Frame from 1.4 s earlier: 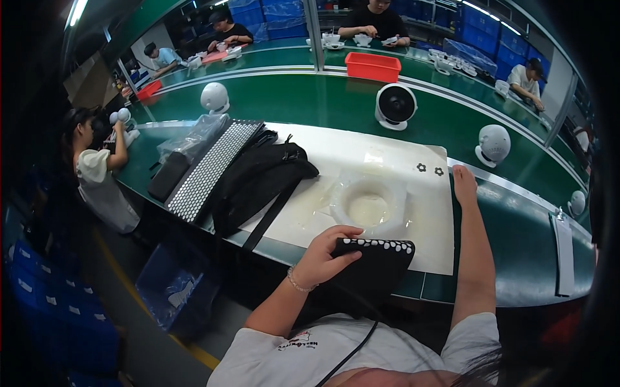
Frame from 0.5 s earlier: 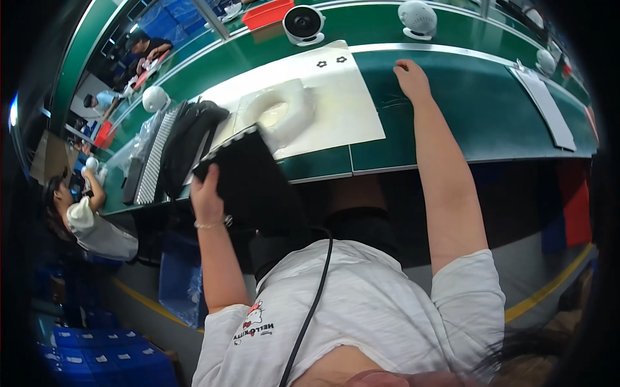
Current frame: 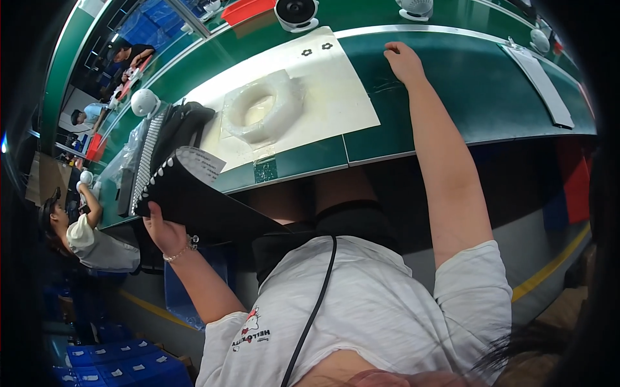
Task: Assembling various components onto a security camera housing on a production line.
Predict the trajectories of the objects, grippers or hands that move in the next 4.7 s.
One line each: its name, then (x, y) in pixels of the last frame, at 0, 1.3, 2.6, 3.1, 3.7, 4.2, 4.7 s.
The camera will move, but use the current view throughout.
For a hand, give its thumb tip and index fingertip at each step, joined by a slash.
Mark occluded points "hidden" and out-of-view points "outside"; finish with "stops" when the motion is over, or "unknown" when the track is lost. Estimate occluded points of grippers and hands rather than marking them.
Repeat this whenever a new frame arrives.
black sheet of adhesive pads: (199, 201) (201, 209) (243, 146) (244, 160) (251, 169) (248, 168) (256, 170)
left hand: (150, 203)/(151, 186) (157, 219)/(160, 200) (215, 139)/(212, 134) (218, 155)/(210, 154) (211, 163)/(207, 157) (210, 158)/(212, 150) (220, 160)/(218, 154)
right hand: (387, 52)/(387, 45) (389, 58)/(390, 54) (350, 48)/(346, 47) (343, 56)/(340, 55) stops

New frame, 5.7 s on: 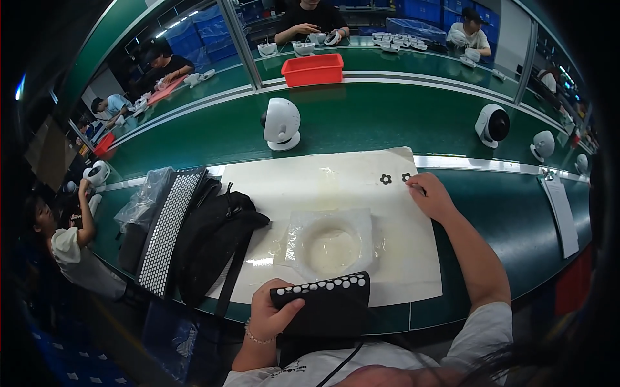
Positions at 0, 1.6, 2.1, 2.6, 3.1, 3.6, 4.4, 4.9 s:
black sheet of adhesive pads: (327, 305) (338, 311) (333, 311) (334, 312) (338, 316) (341, 316) (335, 318) (364, 310)
white round camera housing: (281, 123) (321, 112) (322, 245) (329, 248) stops
left hand: (303, 300)/(296, 293) (314, 318)/(309, 301) (309, 311)/(298, 307) (320, 317)/(309, 305) (321, 316)/(310, 312) (329, 319)/(316, 316) (332, 323)/(323, 314) (339, 320)/(330, 307)
right hand: (413, 190)/(411, 184) (321, 146)/(326, 130) (344, 215)/(344, 198) (367, 307)/(369, 285) (370, 301)/(372, 286) (367, 302)/(367, 295) (362, 314)/(353, 314) (357, 222)/(348, 177)

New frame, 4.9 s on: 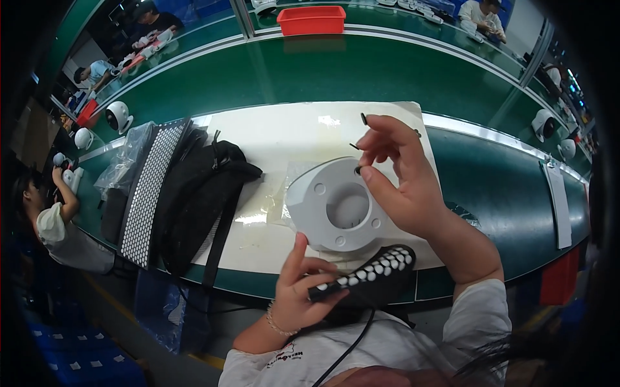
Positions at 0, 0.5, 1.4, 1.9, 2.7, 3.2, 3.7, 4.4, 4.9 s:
black sheet of adhesive pads: (370, 279) (372, 282) (370, 282) (358, 287) (362, 280) (372, 279) (368, 277) (359, 283) (349, 289)
white round camera housing: (336, 205) (330, 200) (329, 204) (334, 204) (338, 205) (337, 207) (340, 206) (465, 210) (481, 83)
small black rubber pad: (364, 119) (344, 162) (365, 169) (365, 169) (365, 169) (365, 169) (365, 169) hidden hidden
small black rubber pad: (358, 170) (348, 177) (329, 188) (329, 188) (329, 188) (329, 188) (329, 188) (329, 188) hidden
small black rubber pad: (355, 146) (352, 196) (338, 205) (350, 241) (347, 243) (347, 243) (347, 243) (347, 243) hidden
left hand: (342, 289)/(333, 275) (342, 294)/(340, 279) (347, 292)/(341, 275) (344, 287)/(337, 276) (344, 286)/(334, 274) (345, 286)/(332, 276) (339, 284)/(330, 281) (328, 291)/(279, 233) (316, 275)/(320, 271)
right hand: (371, 175)/(366, 119) (374, 208)/(350, 189) (360, 224)/(351, 212) (364, 255)/(360, 241) (382, 269)/(378, 264) (393, 245)/(391, 224) (386, 292)/(384, 228) (357, 201)/(345, 176) (416, 95)/(415, 94)

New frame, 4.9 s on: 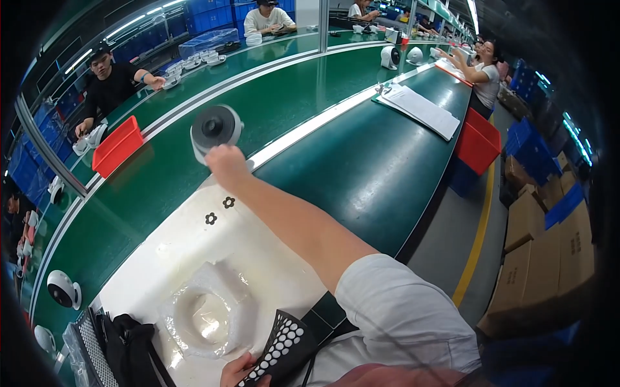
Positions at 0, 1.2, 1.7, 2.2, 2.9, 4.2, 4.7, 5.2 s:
white round camera housing: (216, 134) (326, 90) stops
left hand: (247, 362)/(252, 354) (271, 369)/(254, 365) (270, 371)/(254, 363) (271, 373)/(255, 366) (269, 372)/(252, 365) (267, 369)/(250, 360) stops
right hand: (210, 165)/(209, 165) (206, 167)/(197, 168) (197, 206)/(196, 208) stops

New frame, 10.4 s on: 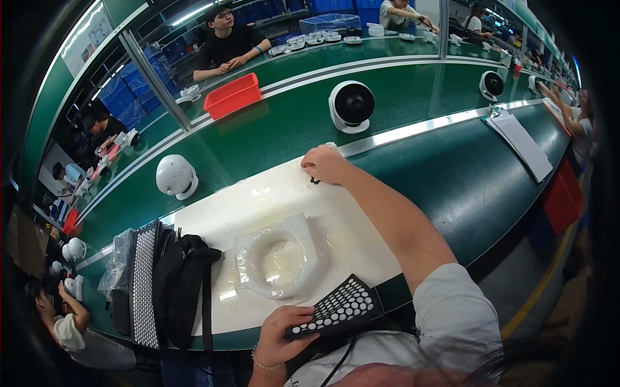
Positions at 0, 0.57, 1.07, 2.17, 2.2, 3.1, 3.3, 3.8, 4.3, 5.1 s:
black sheet of adhesive pads: hidden (339, 310) (339, 310) (340, 311) (340, 311) (343, 313) (340, 312) (344, 314) (340, 312) (311, 313)
white round camera housing: (176, 176) (176, 176) (176, 176) (176, 176) (176, 176) (219, 147) (213, 149) (242, 137) (241, 150) (170, 311)
right hand: (310, 167)/(308, 169) (310, 167)/(307, 168) (309, 168)/(304, 167) (309, 168)/(305, 167) (309, 168)/(305, 167) (250, 186)/(249, 176) (251, 181)/(250, 165) (254, 179)/(257, 165) (264, 146)/(269, 132) (295, 246)/(288, 215)

